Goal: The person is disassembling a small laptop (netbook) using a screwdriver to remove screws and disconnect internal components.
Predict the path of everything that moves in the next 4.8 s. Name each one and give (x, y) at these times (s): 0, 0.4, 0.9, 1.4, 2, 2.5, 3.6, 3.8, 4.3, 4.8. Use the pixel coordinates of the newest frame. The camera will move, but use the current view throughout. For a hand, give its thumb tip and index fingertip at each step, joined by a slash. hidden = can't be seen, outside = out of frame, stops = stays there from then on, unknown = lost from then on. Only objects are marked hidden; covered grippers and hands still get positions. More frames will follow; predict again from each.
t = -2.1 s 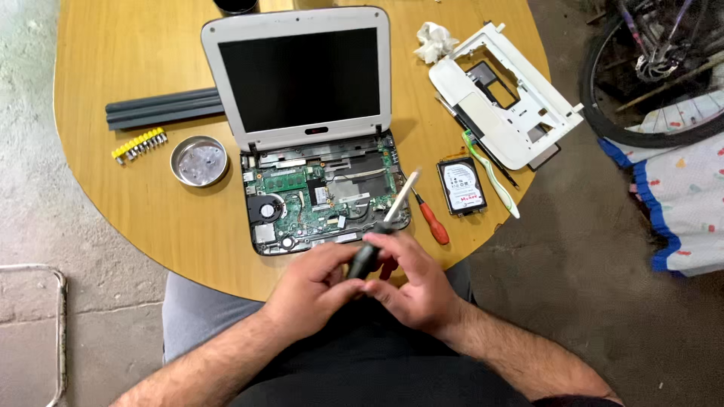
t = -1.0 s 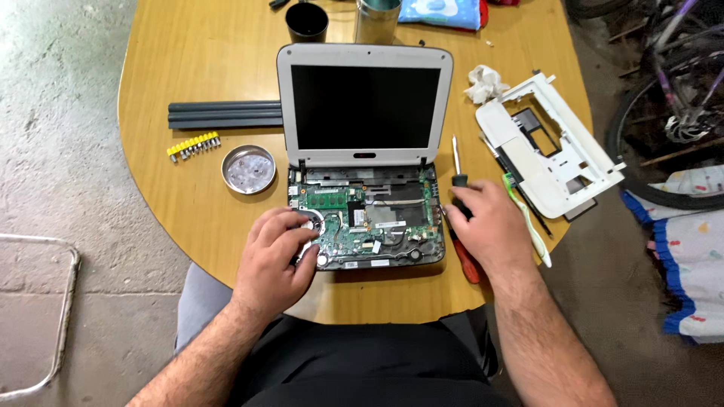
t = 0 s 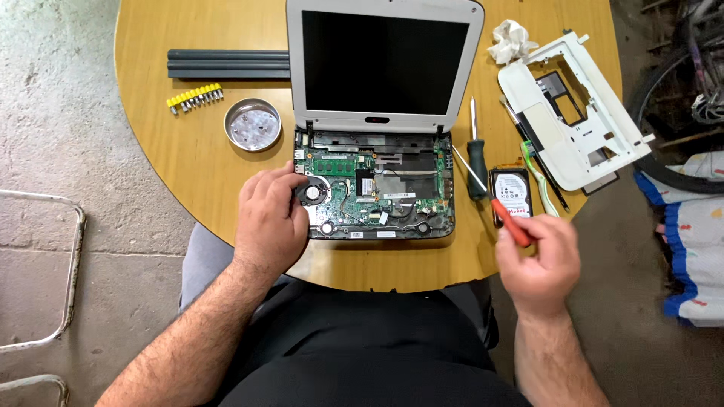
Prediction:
red-handled screwdriver: (496, 202) (568, 151) (469, 117) (450, 116) (432, 120) (441, 125) (498, 127) (527, 133) (520, 116) (504, 101)
left hand: (294, 202)/(303, 180) (293, 203)/(306, 182) (322, 165)/(322, 149) (370, 130)/(369, 127) (290, 54)/(289, 38) (289, 55)/(293, 43) (299, 66)/(295, 67) (293, 67)/(282, 69) (292, 69)/(286, 42) (294, 68)/(286, 44)
right hand: (505, 228)/(515, 221) (624, 182)/(648, 156) (510, 102)/(519, 72) (482, 112)/(492, 86) (475, 109)/(489, 80) (484, 116)/(503, 88) (558, 103)/(564, 74) (607, 110)/(606, 75) (582, 100)/(597, 69) (545, 96)/(582, 62)

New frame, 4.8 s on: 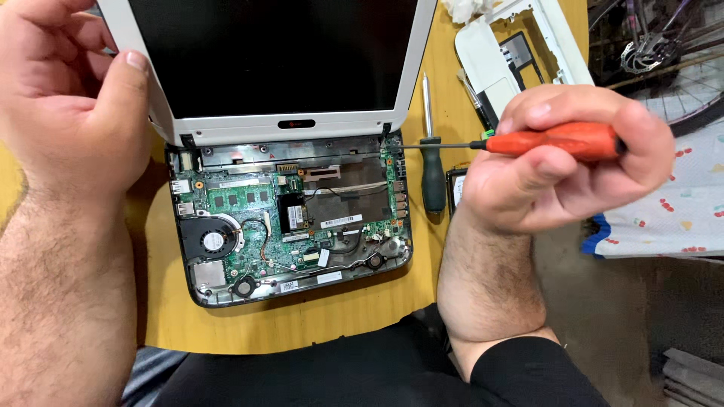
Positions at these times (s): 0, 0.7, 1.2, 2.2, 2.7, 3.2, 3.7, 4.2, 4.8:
red-handled screwdriver: (488, 144) (479, 134) (471, 126) (501, 143) (487, 147) (506, 121) (484, 110) (474, 126) (461, 119)
left hand: (127, 51)/(90, 6) (126, 49)/(99, 33) (127, 50)/(98, 35) (364, 165)/(373, 121) (456, 152)/(438, 146) (468, 134)/(479, 126) (457, 131)/(446, 125) (449, 132)/(430, 141) (450, 131)/(425, 135)
right hand: (561, 159)/(634, 115) (550, 139)/(616, 94) (548, 136)/(580, 75) (582, 127)/(546, 105) (550, 208)/(521, 95) (605, 124)/(599, 71) (503, 130)/(544, 80) (456, 140)/(557, 47) (450, 156)/(500, 68)

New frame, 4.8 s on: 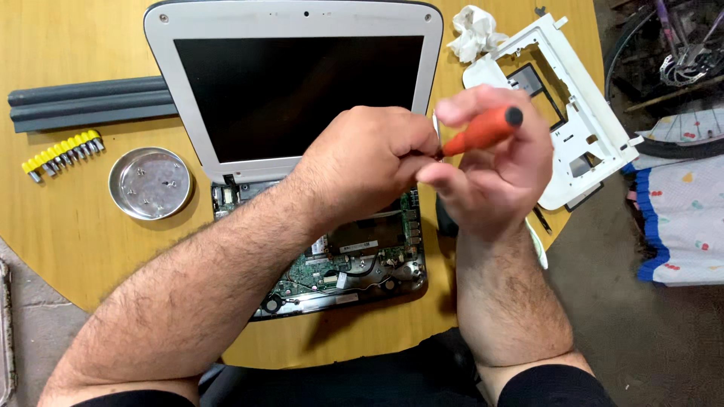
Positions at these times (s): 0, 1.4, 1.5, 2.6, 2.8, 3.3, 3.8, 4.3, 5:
red-handled screwdriver: (446, 150) (451, 191) (437, 199) (503, 274) (509, 276) (486, 273) (451, 273) stops
left hand: (442, 160)/(422, 165) (365, 239)/(340, 218) (358, 230)/(341, 212) (322, 202)/(323, 209) (350, 264)/(353, 252) (357, 247)/(350, 244) (352, 251)/(345, 258) (337, 250)/(341, 256) (333, 247)/(334, 258)
right hand: (428, 183)/(468, 107) (445, 183)/(490, 128) (431, 190)/(475, 134) (510, 273)/(672, 297) (515, 269)/(670, 300) (482, 271)/(613, 282) (455, 274)/(563, 287) (468, 269)/(564, 281) (470, 269)/(569, 284)

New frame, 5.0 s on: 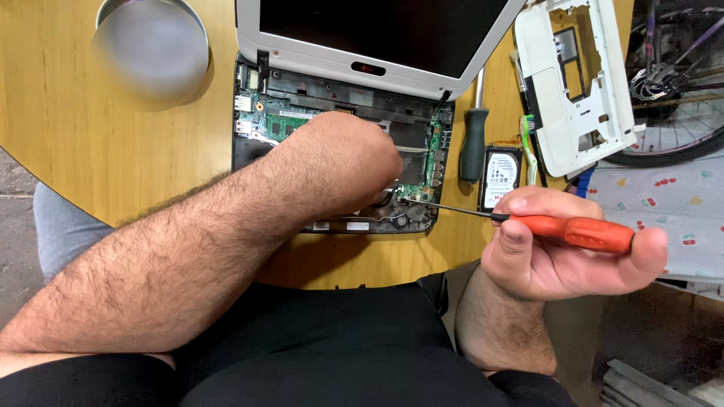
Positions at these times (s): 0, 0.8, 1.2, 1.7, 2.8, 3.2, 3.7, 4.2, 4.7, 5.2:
red-handled screwdriver: (508, 219) (500, 221) (488, 204) (480, 209) (471, 205) (477, 206) (513, 218) (479, 210) (487, 212) (492, 213)
left hand: (354, 177)/(350, 189) (367, 187)/(361, 184) (416, 188)/(477, 193) (450, 212)/(448, 203) (444, 220)/(444, 203) (439, 211)/(434, 201) (387, 199)/(404, 181) (385, 207)/(396, 194) stops
right hand: (516, 222)/(650, 243) (597, 248)/(589, 247) (586, 235)/(590, 201) (522, 260)/(588, 185) (498, 228)/(562, 181) (477, 213)/(526, 156) (516, 217)/(563, 171) (477, 204)/(510, 165) (492, 206)/(524, 169) (495, 209)/(530, 172)

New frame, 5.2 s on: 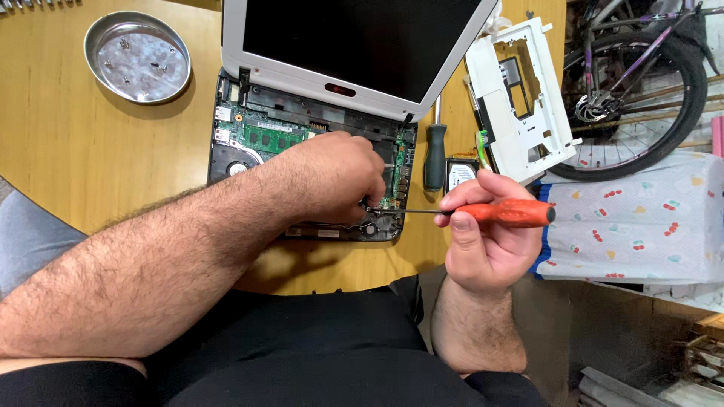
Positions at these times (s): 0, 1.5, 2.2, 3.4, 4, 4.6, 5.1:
red-handled screwdriver: (455, 213) (442, 209) (475, 216) (508, 258) (425, 238) (414, 226) (414, 226)
left hand: (363, 216)/(372, 204) (396, 222)/(400, 210) (363, 214)/(374, 209) (346, 169)/(345, 162) (293, 224)/(289, 198) (296, 246)/(287, 222) (289, 239)/(276, 238)
right hand: (456, 208)/(484, 175) (421, 210)/(458, 173) (463, 214)/(524, 175) (495, 252)/(535, 224) (415, 226)/(422, 205) (386, 229)/(391, 209) (380, 220)/(389, 203)

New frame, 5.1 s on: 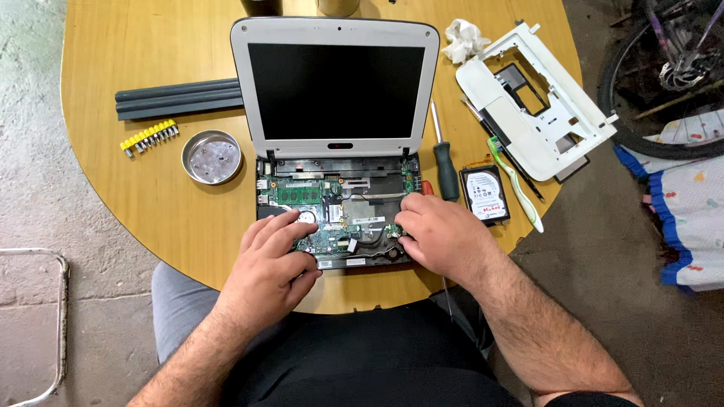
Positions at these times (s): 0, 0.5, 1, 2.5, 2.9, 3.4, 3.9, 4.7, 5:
left hand: (321, 270)/(309, 270) (324, 275)/(308, 273) (321, 275)/(307, 272) (367, 264)/(371, 260) (368, 263)/(369, 261) (366, 264)/(368, 257) (367, 266)/(366, 259) (370, 270)/(364, 256) (374, 259)/(363, 251)
right hand: (402, 242)/(406, 226) (402, 84)/(431, 9) (422, 94)/(433, 34) (397, 237)/(402, 221) (396, 235)/(402, 223) (403, 238)/(401, 222) (403, 240)/(394, 224) stops

